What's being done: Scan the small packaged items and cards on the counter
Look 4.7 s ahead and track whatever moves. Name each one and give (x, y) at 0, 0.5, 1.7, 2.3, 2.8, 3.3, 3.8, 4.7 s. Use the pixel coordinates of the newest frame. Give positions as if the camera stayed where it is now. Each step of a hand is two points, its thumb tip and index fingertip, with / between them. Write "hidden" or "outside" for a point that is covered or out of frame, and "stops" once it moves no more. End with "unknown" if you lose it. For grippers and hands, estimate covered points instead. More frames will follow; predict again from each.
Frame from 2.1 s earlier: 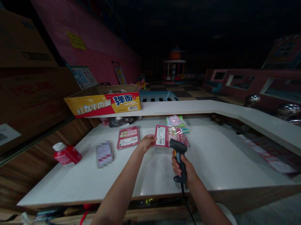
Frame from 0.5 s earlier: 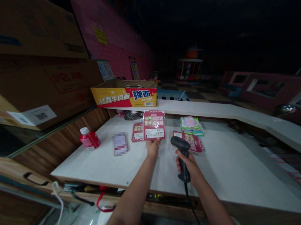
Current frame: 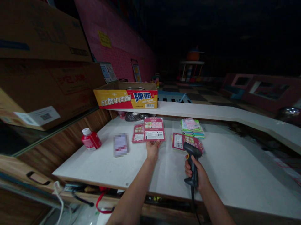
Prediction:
black handheld barcode scanner: (193, 162) (193, 163) (194, 162) (193, 162) (194, 163) (190, 165) (179, 158) (193, 165)
red packet with white label: (154, 129) (143, 132) (144, 131) (140, 131) stops
red packet with white label: (188, 141) (188, 141) (188, 141) (188, 140) (182, 137) (154, 127) (152, 128) (150, 132)
left hand: (160, 139)/(156, 136) (148, 137)/(145, 139) (149, 140)/(150, 137) (176, 141)/(171, 136) (171, 139)/(169, 136) (157, 139)/(152, 134) (157, 139)/(154, 135) (154, 139)/(151, 136)
right hand: (191, 156)/(187, 158) (190, 157)/(186, 158) (191, 156)/(187, 158) (192, 156)/(187, 157) (194, 160)/(187, 159) (188, 160)/(183, 161) (173, 153)/(174, 155) (191, 159)/(187, 161)

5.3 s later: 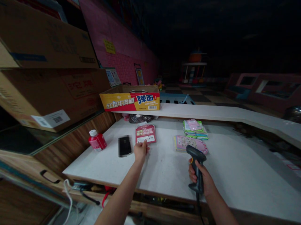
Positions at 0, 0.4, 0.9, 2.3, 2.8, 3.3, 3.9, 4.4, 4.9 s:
black handheld barcode scanner: (197, 166) (197, 167) (197, 165) (198, 166) (184, 164) (183, 162) (196, 164) (199, 165) (200, 166)
pink sticker card: (190, 142) (190, 142) (190, 142) (167, 134) (156, 129) (156, 129) (149, 133) (149, 134) (146, 132)
left hand: (147, 139)/(147, 145) (143, 144)/(144, 140) (143, 142)/(143, 137) (164, 144)/(162, 139) (161, 142)/(158, 138) (161, 142)/(159, 139) (154, 140)/(152, 138) (156, 145)/(156, 143) (153, 144)/(151, 137)
right hand: (195, 161)/(190, 162) (195, 161)/(190, 162) (195, 160)/(191, 161) (196, 161)/(192, 162) (179, 158)/(179, 160) (177, 157)/(178, 160) (193, 159)/(190, 161) (196, 161)/(192, 162) (197, 161)/(193, 161)

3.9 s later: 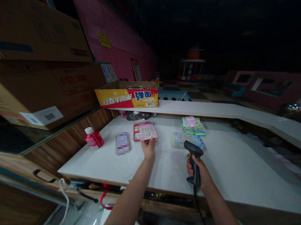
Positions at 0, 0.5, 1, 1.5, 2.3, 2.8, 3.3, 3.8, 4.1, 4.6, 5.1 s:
black handheld barcode scanner: (195, 161) (197, 161) (198, 162) (198, 161) (198, 161) (198, 161) (198, 161) (198, 160) (198, 160) (197, 161) (186, 160)
blue sticker card: (187, 139) (187, 139) (187, 139) (187, 139) (187, 139) (187, 139) (187, 139) (188, 137) (184, 138) (172, 127) (164, 121)
left hand: (152, 137)/(150, 135) (154, 142)/(154, 140) (151, 141)/(149, 134) (150, 136)/(148, 134) (151, 137)/(150, 133) (144, 133)/(139, 132) (153, 132)/(152, 129) (178, 139)/(172, 134) (172, 138)/(168, 133) (164, 134)/(161, 136) (162, 135)/(159, 139)
right hand: (191, 155)/(188, 157) (195, 157)/(191, 158) (196, 157)/(191, 158) (196, 157)/(191, 157) (196, 156)/(192, 157) (196, 156)/(192, 157) (196, 156)/(192, 157) (197, 154)/(192, 155) (197, 154)/(192, 155) (195, 156)/(190, 157) (182, 154)/(180, 156)

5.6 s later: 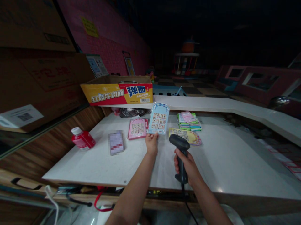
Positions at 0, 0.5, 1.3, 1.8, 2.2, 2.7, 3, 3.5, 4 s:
black handheld barcode scanner: (181, 155) (192, 155) (195, 157) (196, 157) (195, 156) (196, 155) (195, 155) (191, 157) (180, 155)
blue sticker card: (159, 118) (160, 121) (138, 129) stops
yellow sticker card: (185, 135) (185, 135) (185, 135) (185, 135) (185, 135) (184, 134) (178, 137) (158, 121) (156, 121)
left hand: (157, 132)/(154, 136) (159, 133)/(156, 133) (139, 135)/(139, 141) (143, 138)/(146, 134) (151, 138)/(154, 134) (172, 134)/(167, 129) (169, 138)/(166, 136) (161, 135)/(156, 130) (160, 135)/(156, 131)
right hand: (176, 149)/(175, 153) (190, 150)/(186, 152) (193, 151)/(189, 152) (193, 151)/(190, 153) (194, 149)/(190, 152) (194, 148)/(190, 151) (195, 149)/(190, 152) (189, 153)/(185, 154) (173, 150)/(175, 153)

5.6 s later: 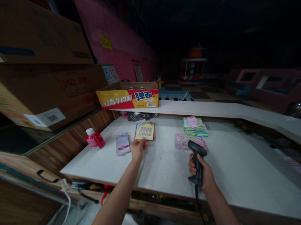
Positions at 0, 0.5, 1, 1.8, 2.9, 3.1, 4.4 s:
pink sticker card: (188, 140) (188, 140) (188, 140) (191, 139) (186, 138) (175, 123) (165, 125)
left hand: (145, 137)/(144, 142) (150, 140)/(151, 138) (148, 139)/(150, 137) (181, 141)/(174, 136) (173, 137)/(170, 136) (170, 136)/(167, 134) (168, 138)/(164, 134)

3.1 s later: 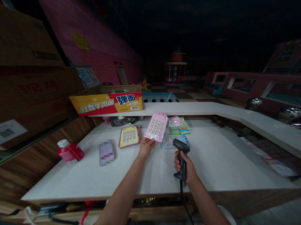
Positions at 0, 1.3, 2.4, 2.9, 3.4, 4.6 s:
pink sticker card: (157, 126) (150, 129) (130, 137) stops
blue sticker card: (170, 142) (170, 142) (170, 142) (170, 142) (170, 142) (164, 139)
left hand: (155, 139)/(153, 137) (154, 141)/(150, 137) (133, 148)/(131, 149) (132, 144)/(134, 141) (149, 143)/(150, 140) (158, 141)/(154, 142)

